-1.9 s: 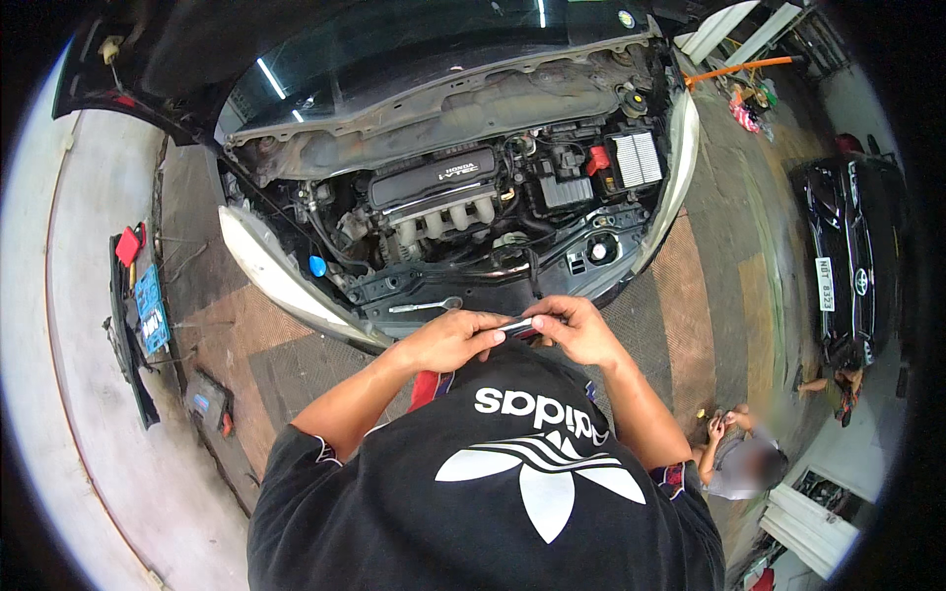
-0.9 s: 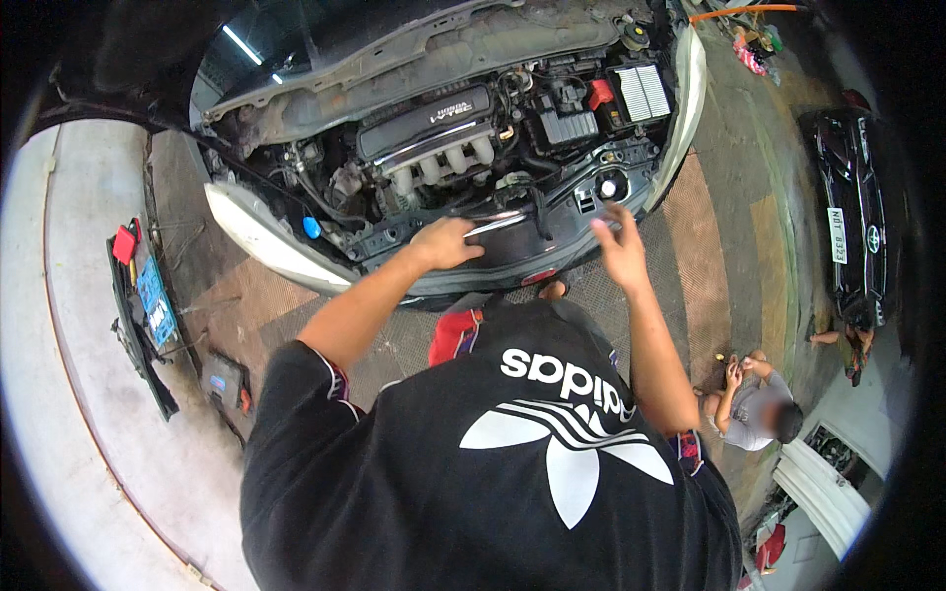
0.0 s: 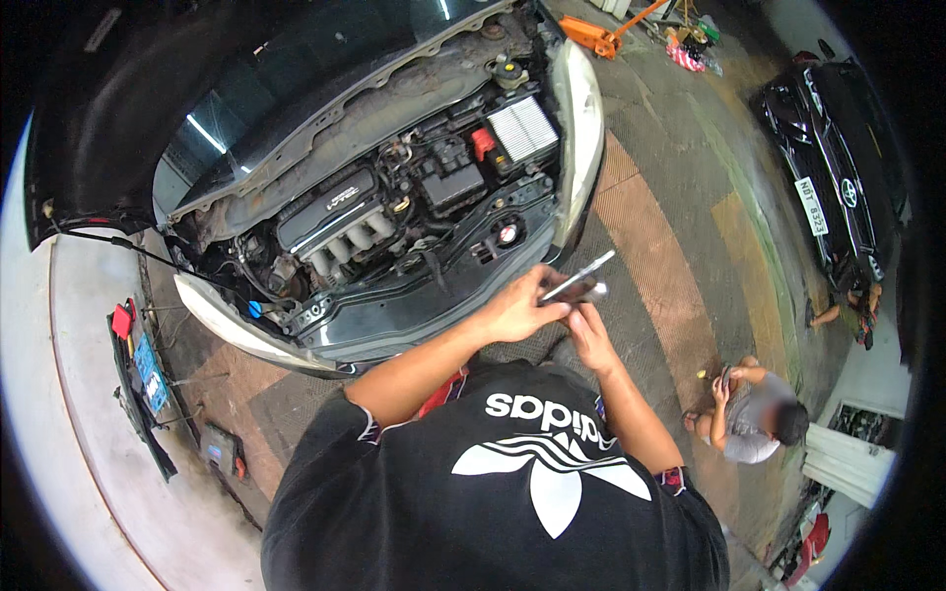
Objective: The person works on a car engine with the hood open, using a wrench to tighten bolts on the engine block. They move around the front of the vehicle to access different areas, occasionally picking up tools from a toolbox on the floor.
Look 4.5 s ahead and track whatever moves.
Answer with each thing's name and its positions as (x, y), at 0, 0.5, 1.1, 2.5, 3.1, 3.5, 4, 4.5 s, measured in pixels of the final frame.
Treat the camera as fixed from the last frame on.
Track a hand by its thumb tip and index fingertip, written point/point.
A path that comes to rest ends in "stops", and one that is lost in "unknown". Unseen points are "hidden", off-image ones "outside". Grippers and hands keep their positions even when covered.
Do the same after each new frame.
chrome ratchet wrench: (582, 295) (691, 308) (748, 173) (516, 18) (493, 23) (483, 19) (515, 10) (494, 31)
chrome socket extension bar: (576, 276) (631, 268) (686, 162) hidden hidden (485, 34) (482, 32) hidden
left hand: (556, 300)/(550, 289) (633, 262)/(640, 267) (683, 160)/(688, 166) (546, 68)/(545, 84) (543, 85)/(543, 96) (524, 20)/(494, 24) (542, 25)/(526, 35) (486, 26)/(476, 26)
right hand: (581, 305)/(571, 294) (680, 306)/(673, 307) (733, 169)/(712, 170) (514, 14)/(510, 25) (487, 22)/(482, 27) (476, 12)/(478, 21) (470, 11)/(479, 19) (480, 14)/(482, 21)

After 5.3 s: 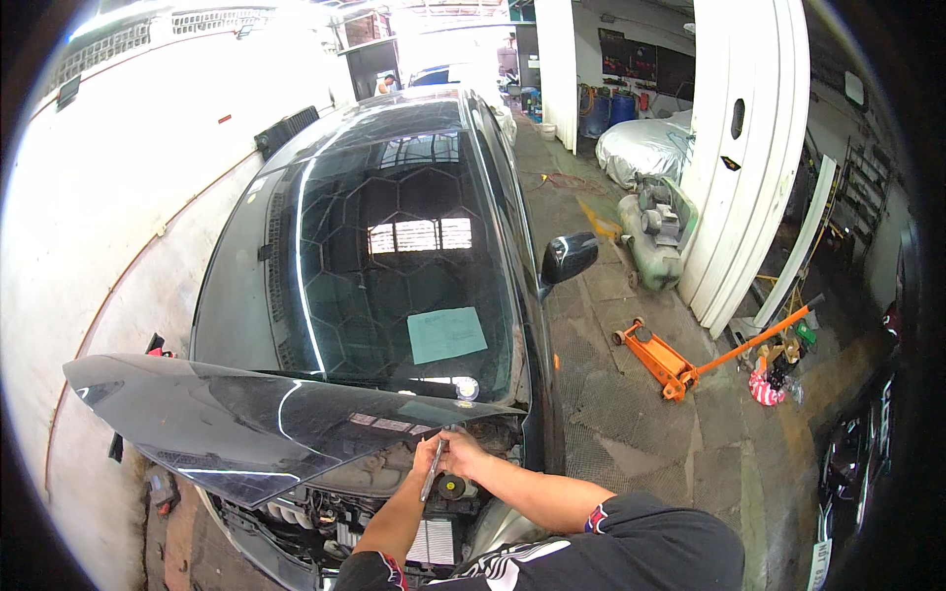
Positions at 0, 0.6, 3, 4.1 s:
chrome ratchet wrench: (433, 468) (453, 453) hidden (463, 459)
right hand: (437, 428)/(438, 438) (439, 431)/(448, 457) (416, 426)/(412, 437) (434, 437)/(445, 453)

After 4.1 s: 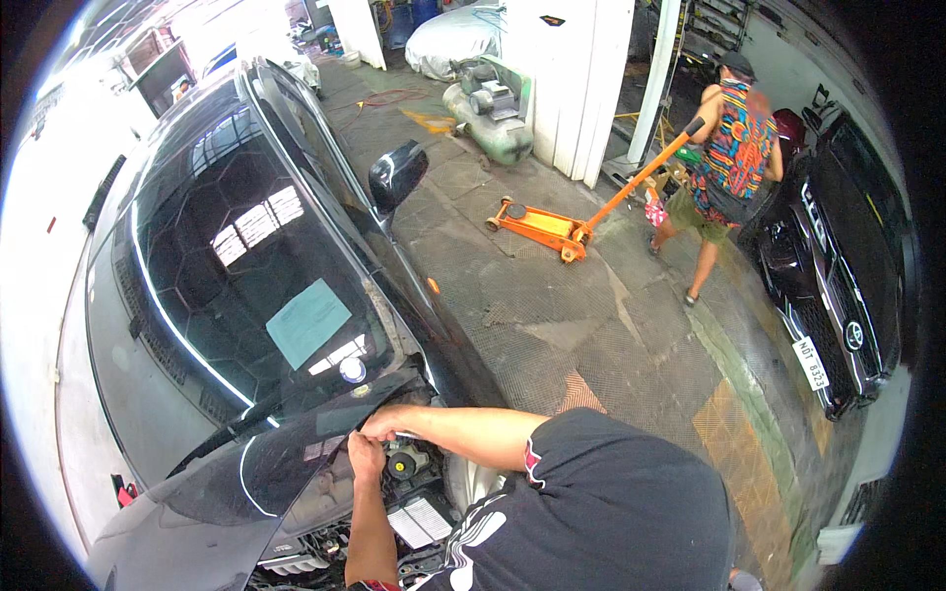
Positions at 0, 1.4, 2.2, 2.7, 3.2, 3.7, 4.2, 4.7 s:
chrome ratchet wrench: (396, 434) hidden hidden hidden (363, 482) (373, 469) (382, 456) (392, 444)
right hand: (356, 432)/(375, 440) (337, 424)/(342, 432) (338, 433)/(344, 441) (338, 425)/(342, 435) (331, 427)/(332, 436) (340, 437)/(339, 432) (347, 436)/(354, 444) (358, 439)/(358, 434)

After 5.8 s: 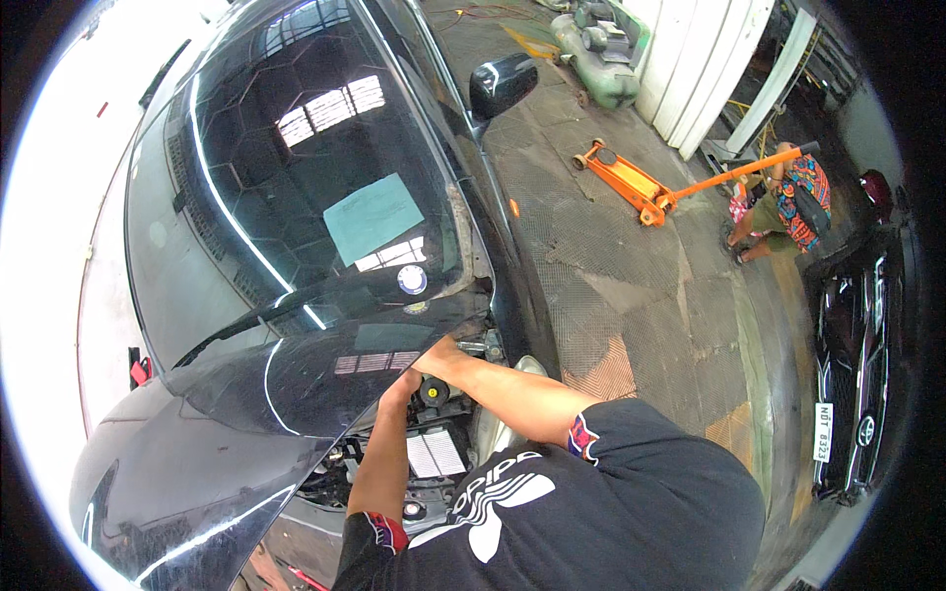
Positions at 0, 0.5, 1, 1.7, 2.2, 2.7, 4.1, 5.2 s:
left hand: (416, 359)/(414, 350) (418, 352)/(413, 340) (420, 355)/(417, 349) (419, 353)/(417, 346) (418, 354)/(416, 349) (422, 356)/(416, 343) (422, 353)/(414, 346) (438, 467)/(446, 467)
right hand: (398, 345)/(399, 335) (396, 343)/(396, 327) (394, 345)/(396, 331) (397, 344)/(395, 328) (400, 344)/(397, 329) (398, 345)/(398, 330) (398, 349)/(403, 330) (472, 482)/(476, 475)

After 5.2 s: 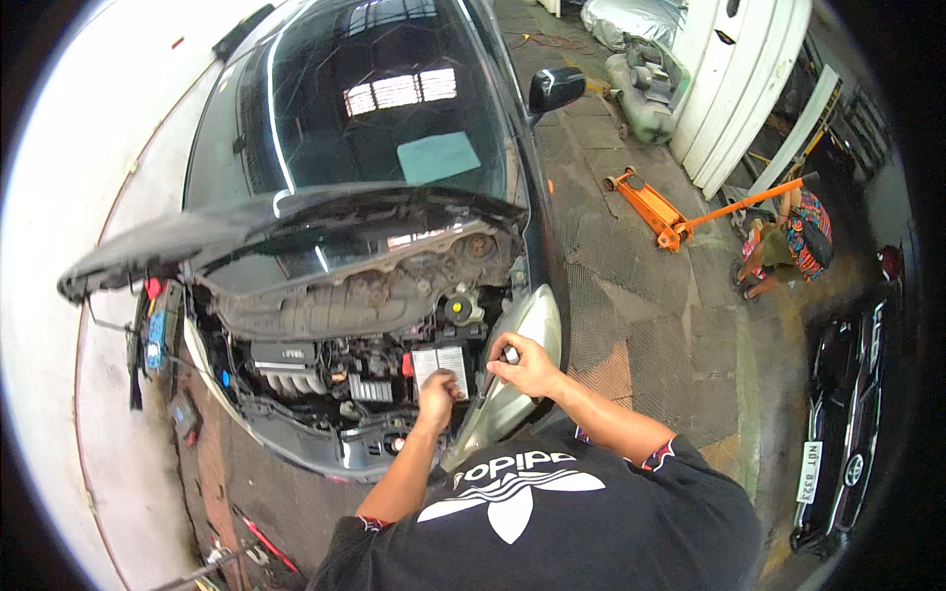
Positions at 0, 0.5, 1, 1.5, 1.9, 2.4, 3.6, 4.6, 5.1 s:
chrome ratchet wrench: (497, 378) (503, 423) (380, 527) (268, 556) (210, 524) (177, 489) (161, 348) (161, 379) (161, 346)
chrome socket extension bar: hidden (422, 470) (354, 534) (262, 564) (205, 532) (172, 496) (162, 351) (176, 363) (171, 326)
left hand: (448, 375)/(455, 378) (425, 487)/(431, 496) (354, 548)/(365, 553) (267, 570)/(280, 579) (213, 539)/(218, 544) (177, 501)/(182, 508) (156, 344)/(158, 348) (158, 307)/(157, 305) (168, 311)/(170, 308)
right hand: (488, 363)/(492, 357) (461, 416)/(469, 408) (346, 513)/(349, 526) (243, 546)/(253, 557) (193, 519)/(201, 527) (164, 483)/(170, 488) (160, 346)/(164, 349) (164, 366)/(167, 371) (160, 332)/(167, 346)

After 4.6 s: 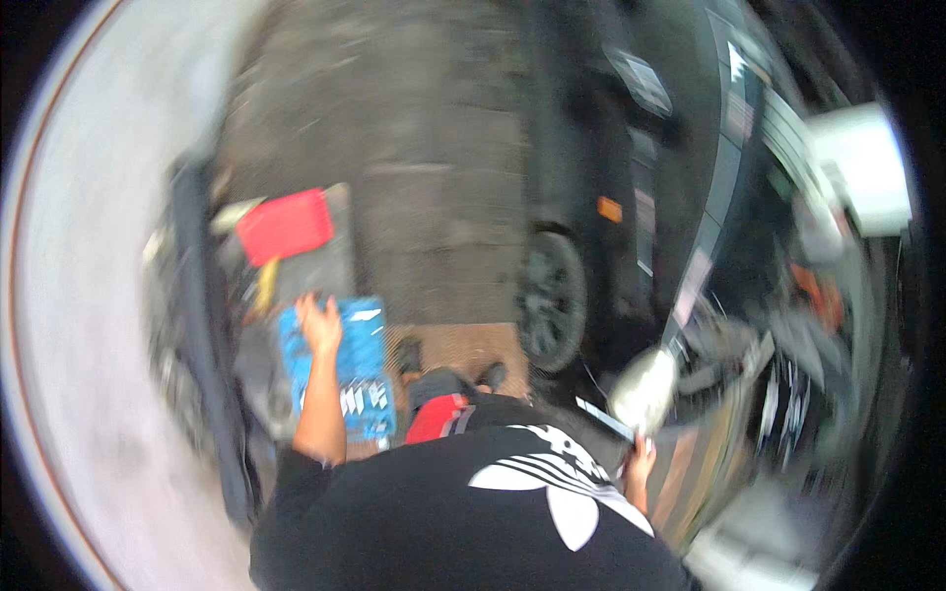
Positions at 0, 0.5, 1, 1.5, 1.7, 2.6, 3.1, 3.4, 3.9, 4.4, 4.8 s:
chrome ratchet wrench: (633, 455) (729, 400) (719, 336) (721, 339) (718, 343) (720, 323) (717, 317) (693, 318) (702, 326) (698, 333) (707, 334)
chrome socket extension bar: (603, 418) (718, 372) (708, 330) (696, 332) (692, 333) hidden hidden hidden hidden (709, 314) hidden
left hand: (330, 300)/(316, 293) (473, 323)/(468, 311) (450, 395)/(436, 391) (448, 399)/(433, 397) (450, 390)/(432, 387) (436, 366)/(425, 365) (563, 358)/(552, 353) (717, 357)/(727, 342) (697, 338)/(686, 332) (696, 335)/(685, 330) (705, 343)/(700, 349)
right hand: (641, 434)/(639, 438) (729, 386)/(728, 395) (714, 330)/(716, 334) (703, 336)/(706, 329) (696, 345)/(701, 337) (716, 312)/(719, 322) (714, 311)/(717, 320) (718, 326)/(714, 324) (714, 309)/(709, 308) (721, 318)/(717, 320) (722, 310)/(718, 314)

